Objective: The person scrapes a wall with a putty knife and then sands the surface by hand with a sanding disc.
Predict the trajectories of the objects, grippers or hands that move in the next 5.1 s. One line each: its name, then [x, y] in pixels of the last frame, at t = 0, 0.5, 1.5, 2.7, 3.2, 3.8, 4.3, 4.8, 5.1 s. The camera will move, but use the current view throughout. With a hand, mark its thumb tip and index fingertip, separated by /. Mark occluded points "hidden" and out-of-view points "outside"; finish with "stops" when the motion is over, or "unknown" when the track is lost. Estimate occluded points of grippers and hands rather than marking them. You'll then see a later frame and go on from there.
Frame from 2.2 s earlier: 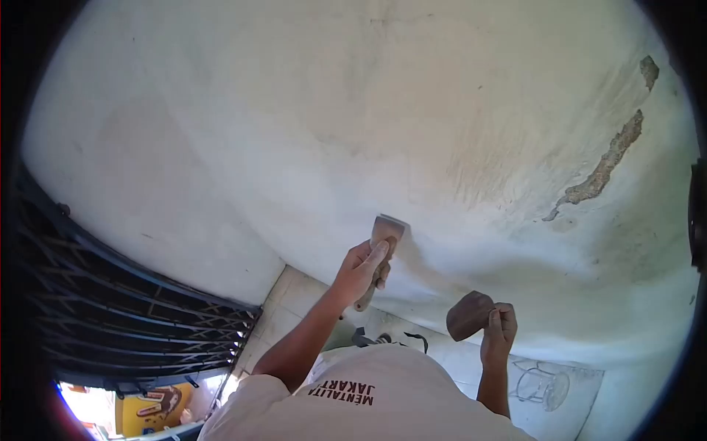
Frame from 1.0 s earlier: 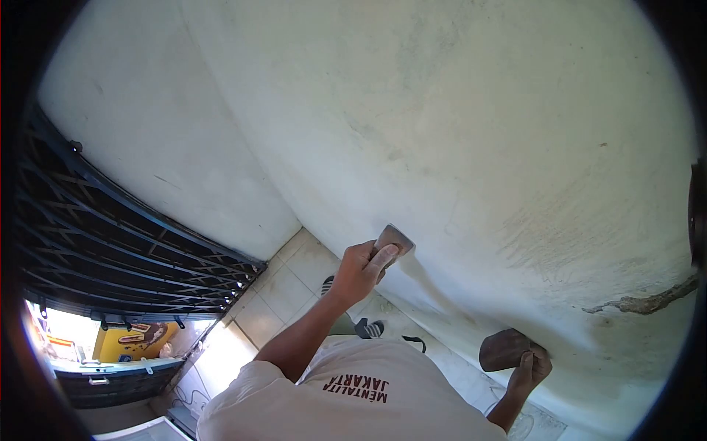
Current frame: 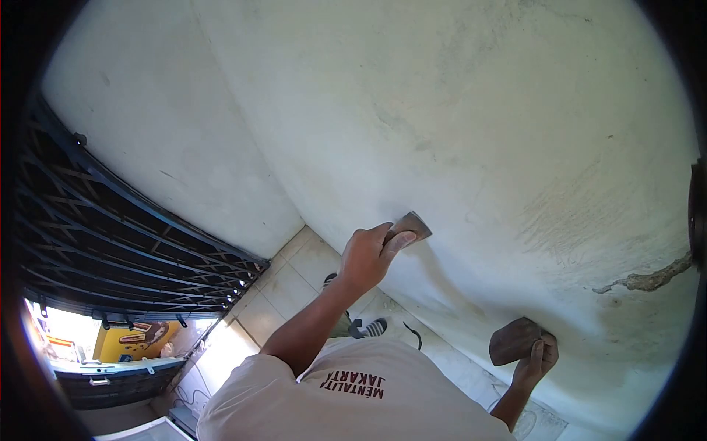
metal putty knife: [393, 237] [399, 237] [396, 238] [395, 274] [409, 255] [408, 253] [409, 252] stops
brown sanding disc: [516, 341] [517, 341] [516, 339] [474, 337] [390, 327] [355, 288] [356, 287] [355, 285] [358, 290]
left hand: [410, 233]/[394, 244] [413, 230]/[400, 246] [409, 232]/[396, 252] [400, 259]/[406, 275] [411, 242]/[423, 257] [422, 237]/[421, 262] [421, 239]/[420, 264] [425, 236]/[424, 264] [426, 241]/[422, 270]
right hand: [540, 341]/[538, 337] [542, 343]/[540, 340] [539, 341]/[537, 335] [487, 337]/[484, 334] [397, 288]/[403, 268] [401, 265]/[392, 256] [405, 262]/[399, 252] [406, 259]/[397, 252] [401, 265]/[395, 259]

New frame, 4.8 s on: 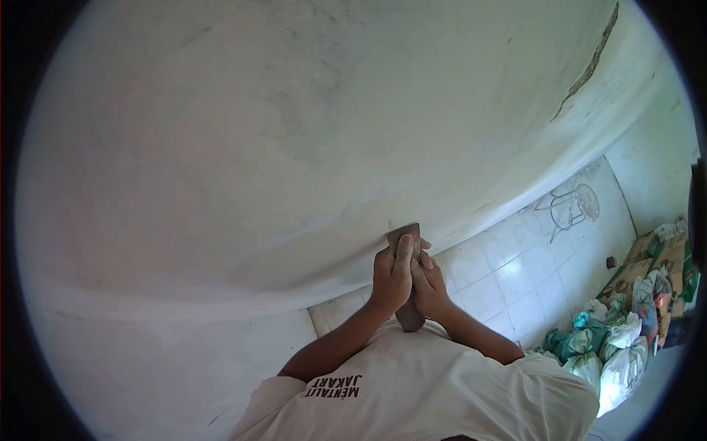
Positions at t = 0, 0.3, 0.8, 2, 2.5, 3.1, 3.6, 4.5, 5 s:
left hand: [404, 235]/[426, 247] [408, 236]/[429, 251] [409, 235]/[424, 251] [411, 236]/[426, 251] [405, 250]/[428, 256] [396, 272]/[417, 272] [405, 282]/[414, 272] [409, 277]/[421, 269] [408, 276]/[417, 269]

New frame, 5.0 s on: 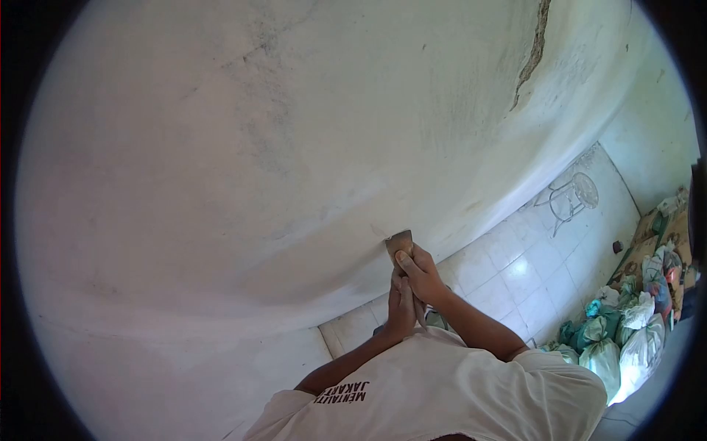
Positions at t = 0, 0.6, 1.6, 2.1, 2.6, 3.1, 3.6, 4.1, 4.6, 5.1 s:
left hand: [403, 278]/[412, 270] [400, 273]/[407, 262] [404, 275]/[409, 262] [400, 270]/[406, 257] [404, 279]/[410, 268] [402, 278]/[412, 268] [402, 277]/[413, 273] [406, 273]/[419, 274] [406, 282]/[418, 286] [404, 280]/[420, 286]

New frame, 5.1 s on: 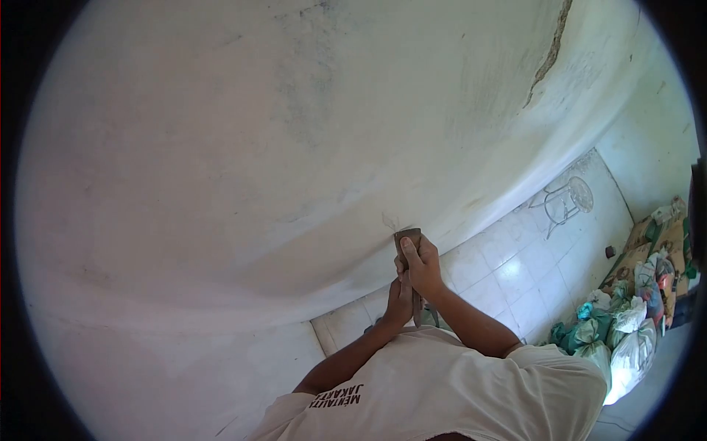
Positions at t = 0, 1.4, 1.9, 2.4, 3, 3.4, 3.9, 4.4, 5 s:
right hand: [404, 239]/[402, 247] [405, 236]/[400, 244] [406, 235]/[400, 243] [405, 234]/[400, 244] [410, 244]/[406, 253] [404, 239]/[398, 246] [405, 236]/[400, 245] [405, 235]/[400, 245] [411, 251]/[406, 259]

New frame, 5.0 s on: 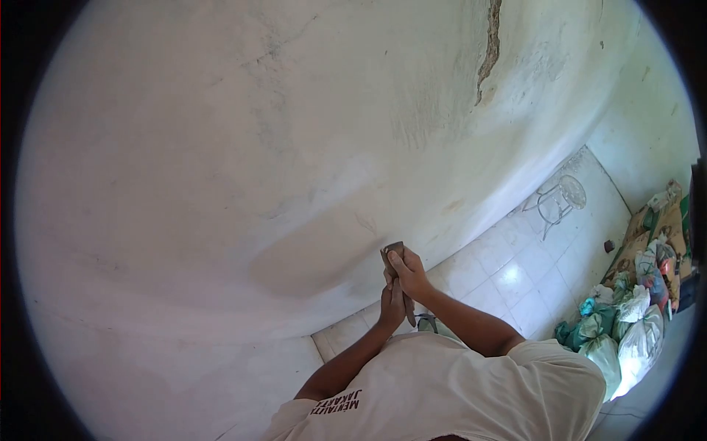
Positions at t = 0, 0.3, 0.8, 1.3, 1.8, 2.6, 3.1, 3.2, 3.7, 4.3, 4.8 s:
metal putty knife: [395, 265] [391, 247] [390, 248] [391, 253] [390, 250] [386, 245] [387, 246] [385, 241] [388, 239] [389, 238] [393, 245]
brown sanding disc: [409, 309] [405, 297] [406, 301] [402, 300] [402, 304] [399, 299] [400, 305] [400, 302] [403, 301] [405, 295] [405, 301]
left hand: [395, 277]/[408, 281] [389, 263]/[405, 267] [391, 263]/[405, 268] [388, 265]/[402, 270] [386, 266]/[401, 275] [386, 265]/[397, 274] [388, 266]/[400, 277] [385, 262]/[397, 274] [390, 264]/[404, 274] [392, 261]/[404, 269] [395, 266]/[404, 275]
right hand: [392, 251]/[388, 260] [385, 235]/[382, 242] [383, 235]/[382, 245] [385, 239]/[383, 248] [383, 235]/[380, 248] [374, 228]/[374, 239] [375, 228]/[374, 239] [372, 227]/[372, 239] [375, 226]/[376, 239] [373, 224]/[374, 236] [382, 232]/[382, 244]

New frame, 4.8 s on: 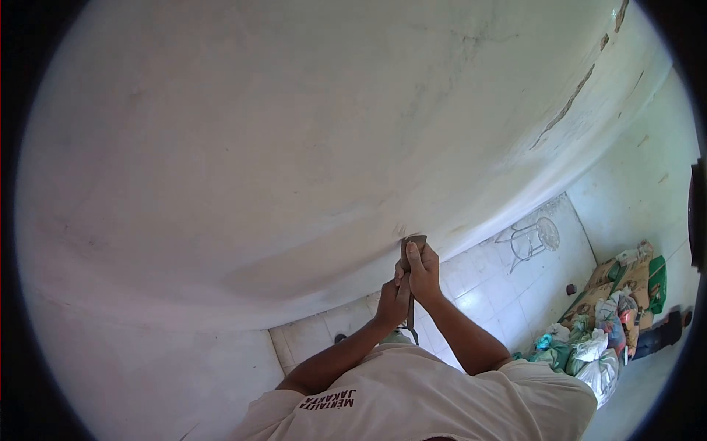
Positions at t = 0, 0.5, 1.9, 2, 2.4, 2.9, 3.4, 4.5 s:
left hand: [407, 277]/[413, 287] [409, 272]/[417, 283] [408, 285]/[416, 297] [405, 289]/[413, 302] [410, 280]/[418, 288] [402, 289]/[404, 284] [407, 290]/[402, 282] [418, 278]/[420, 283]
right hand: [412, 242]/[407, 255] [414, 234]/[406, 246] [416, 256]/[407, 256] [416, 262]/[407, 261] [415, 252]/[408, 259] stops

